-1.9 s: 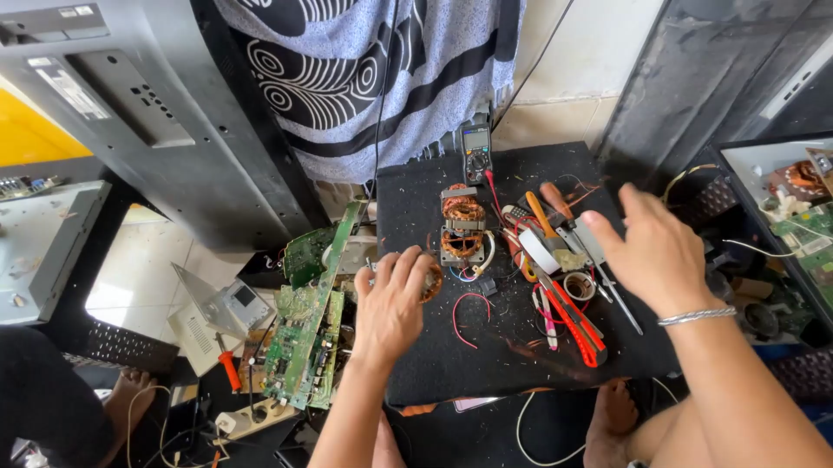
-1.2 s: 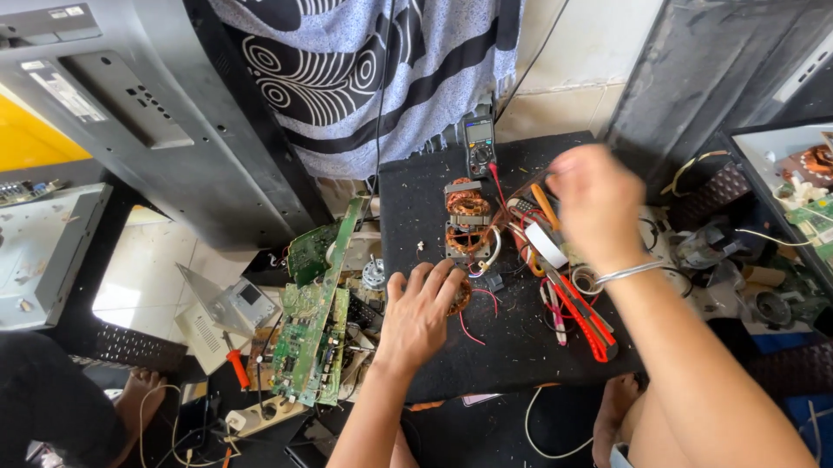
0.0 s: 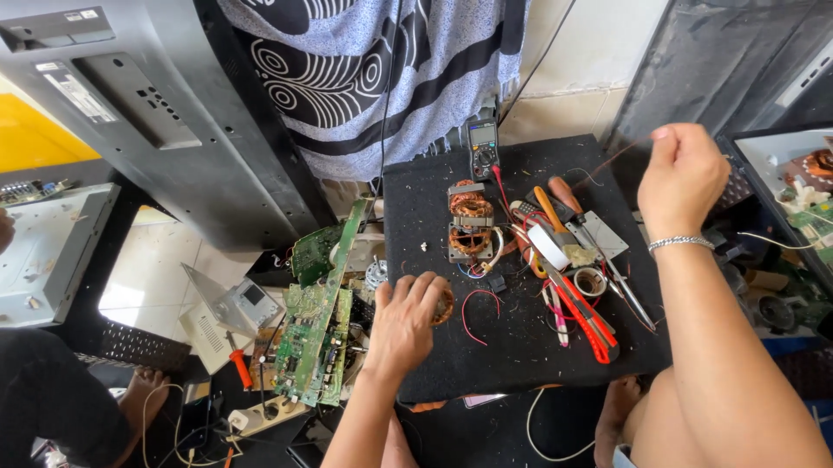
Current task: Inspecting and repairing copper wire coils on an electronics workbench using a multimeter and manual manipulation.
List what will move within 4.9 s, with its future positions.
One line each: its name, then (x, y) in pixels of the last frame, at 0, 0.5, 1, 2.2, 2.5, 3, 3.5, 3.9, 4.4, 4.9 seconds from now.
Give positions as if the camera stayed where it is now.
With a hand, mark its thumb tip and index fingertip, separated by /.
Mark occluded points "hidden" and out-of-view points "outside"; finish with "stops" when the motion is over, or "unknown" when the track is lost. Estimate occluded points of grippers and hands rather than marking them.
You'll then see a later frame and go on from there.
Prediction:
small square motor stator with copper windings: (437, 304) (450, 299) (457, 304) (458, 305) (464, 311) (447, 299) stops
long thin copper wire strand: (618, 155) (629, 257) (493, 228) (462, 260) (465, 264) (460, 281) (463, 301) (456, 296) (453, 282) (449, 278)
left hand: (416, 314)/(443, 284) (426, 313)/(453, 275) (433, 319)/(463, 278) (454, 333)/(455, 277) (459, 339)/(465, 284) (449, 323)/(437, 281) (448, 322)/(427, 285) (457, 334)/(423, 280) (459, 329)/(421, 285) (456, 329)/(433, 274)
right hand: (671, 135)/(659, 137) (473, 273)/(457, 267) (496, 211)/(493, 213) (468, 248)/(479, 259) (466, 242)/(475, 253) (465, 268)/(467, 278) (471, 304)/(467, 310) (470, 299)/(456, 299) (463, 277)/(455, 279) (460, 272)/(447, 274)

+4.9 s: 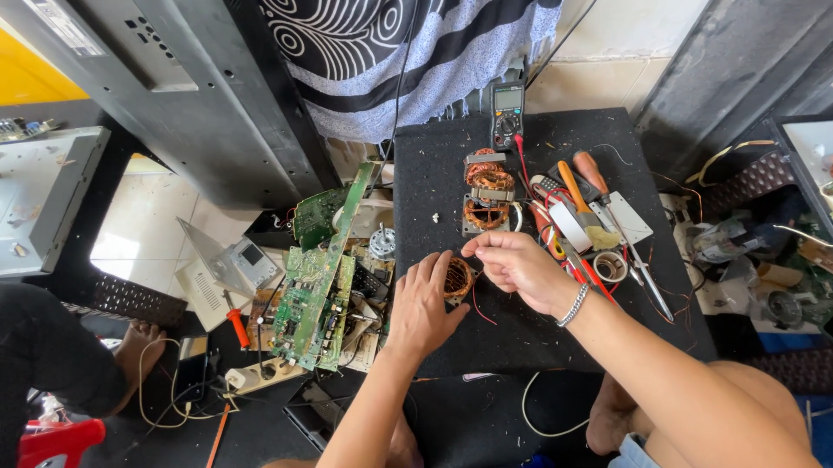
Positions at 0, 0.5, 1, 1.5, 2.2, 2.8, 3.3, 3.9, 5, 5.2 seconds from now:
long thin copper wire strand: (466, 257) (473, 294) (697, 339) (690, 337) (695, 326) (692, 342) (711, 331) (702, 340) (708, 328) (688, 312)
left hand: (467, 310)/(448, 251) (468, 310)/(439, 249) (452, 315)/(449, 255) (455, 312)/(439, 255) (463, 295)/(454, 294) (462, 293)/(455, 288) (462, 292)/(454, 289) (462, 293)/(453, 289) (463, 292)/(451, 289) (471, 291)/(446, 275)
right hand: (478, 252)/(465, 254) (484, 289)/(474, 295) (478, 304)/(462, 294) (486, 310)/(466, 298) (469, 318)/(469, 301) (726, 215)/(754, 214) (699, 177)/(688, 176) (663, 243)/(651, 240) (712, 211)/(698, 202) (756, 191)/(743, 179)

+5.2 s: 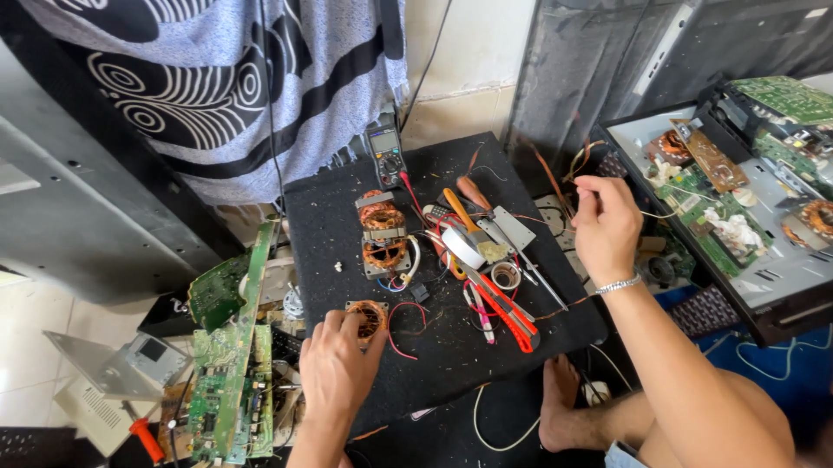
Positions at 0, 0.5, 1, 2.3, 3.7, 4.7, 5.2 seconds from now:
long thin copper wire strand: (570, 304) (459, 265) (442, 316) (421, 360) (387, 342) (378, 331) (383, 340)
left hand: (386, 334)/(359, 323) (461, 276)/(463, 268) (437, 351)/(457, 369) (418, 365)/(421, 354) (381, 349)/(377, 356) (372, 326)/(377, 335) (369, 328)/(373, 331)
right hand: (589, 192)/(578, 184) (469, 263)/(462, 253) (570, 206)/(560, 185) (419, 369)/(423, 376) (400, 345)/(403, 357) (382, 337)/(385, 345) (393, 356)/(391, 362)

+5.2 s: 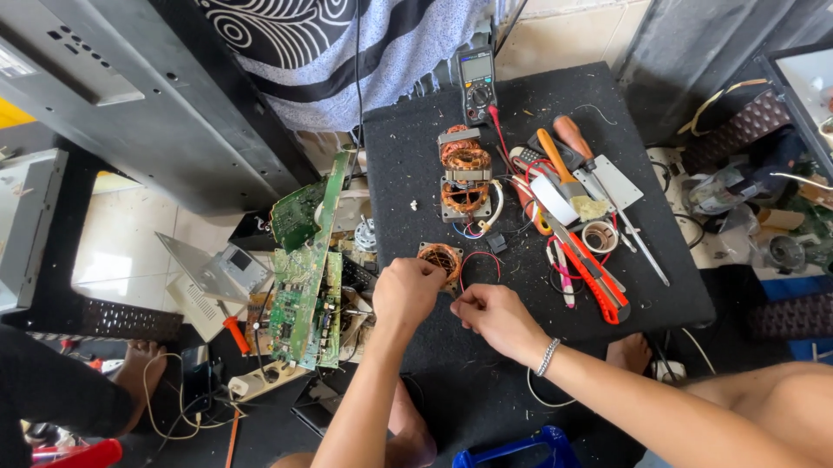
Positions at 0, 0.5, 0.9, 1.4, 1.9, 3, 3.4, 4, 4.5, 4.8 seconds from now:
right hand: (459, 309)/(456, 313) (457, 290)/(455, 305) (457, 296)/(455, 311) (459, 290)/(457, 305) (452, 289)/(454, 303) (457, 281)/(463, 295) (461, 291)/(465, 300) (456, 286)/(460, 294) (460, 291)/(464, 300) (459, 292)/(465, 300)

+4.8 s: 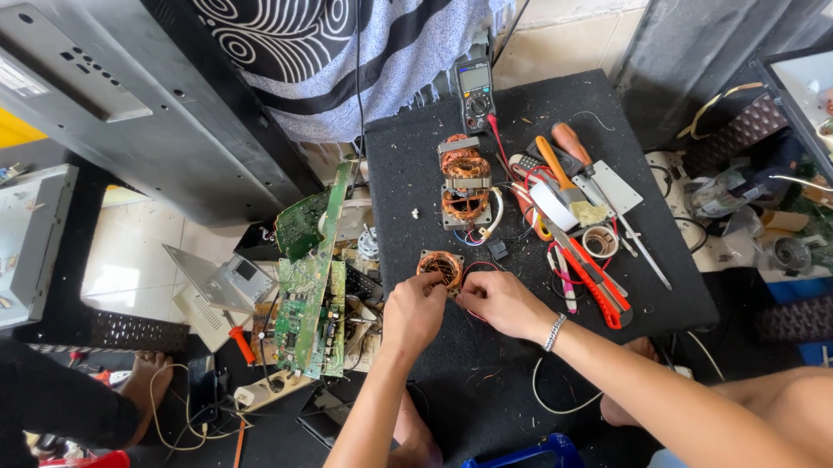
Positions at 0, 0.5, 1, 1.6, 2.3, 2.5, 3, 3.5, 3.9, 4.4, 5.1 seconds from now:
small square motor stator with copper windings: (440, 272) (439, 272) (438, 271) (438, 273) (437, 277) (435, 278) (425, 291) (440, 266) (441, 267) (446, 269) (441, 274)
long thin copper wire strand: (453, 294) (452, 292) (448, 289) (440, 277) (442, 283) (440, 284) (378, 224) (436, 187) (458, 199) (417, 180) (411, 214)
left hand: (436, 287)/(437, 277) (436, 288)/(437, 278) (436, 289)/(435, 282) (422, 254)/(424, 246) (421, 252)/(419, 257) (408, 249)/(408, 261) (331, 208)/(342, 187) (432, 259)/(430, 243) (430, 249)/(418, 245) (441, 265)/(432, 255) (434, 272)/(423, 255)
right hand: (458, 298)/(464, 306) (456, 295)/(465, 301) (456, 293)/(458, 298) (451, 290)/(460, 295) (456, 297)/(467, 292) (452, 296)/(458, 292) (407, 210)/(402, 230) (483, 108)/(459, 129) (462, 189)/(459, 191) (453, 227)/(453, 237) (454, 230)/(461, 248)

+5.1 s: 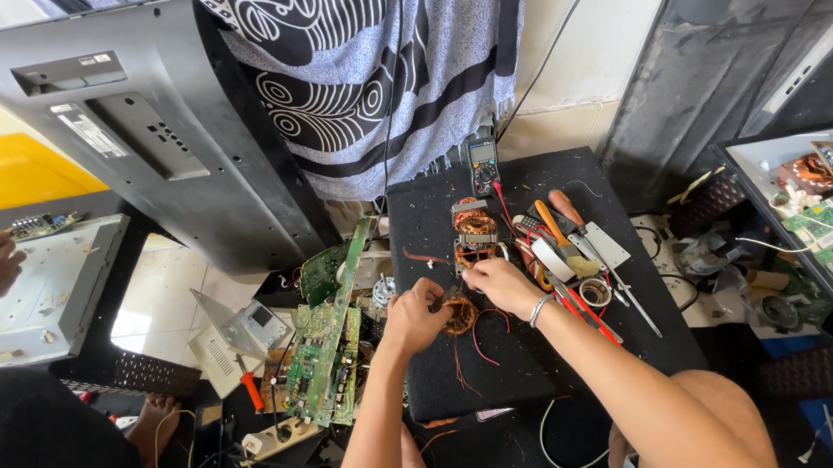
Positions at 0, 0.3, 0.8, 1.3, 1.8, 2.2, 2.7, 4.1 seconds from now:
small square motor stator with copper windings: (457, 313) (456, 311) (455, 312) (456, 309) (457, 295) (462, 297) (459, 295) (461, 311)
long thin copper wire strand: (431, 260) (459, 269) (505, 232) (538, 228) (472, 270) (474, 275) (478, 276) (485, 376)
left hand: (450, 312)/(440, 297) (454, 308)/(449, 288) (452, 314)/(444, 289) (462, 312)/(450, 288) (466, 305)/(453, 275) (464, 300)/(454, 276) (464, 304)/(457, 273) (468, 310)/(465, 285)
right hand: (469, 275)/(474, 291) (470, 262)/(471, 278) (546, 176)/(544, 202) (591, 161)/(609, 159) (484, 284)/(471, 274) (482, 275)/(474, 280) (490, 283)/(493, 295) (519, 281)/(468, 270)

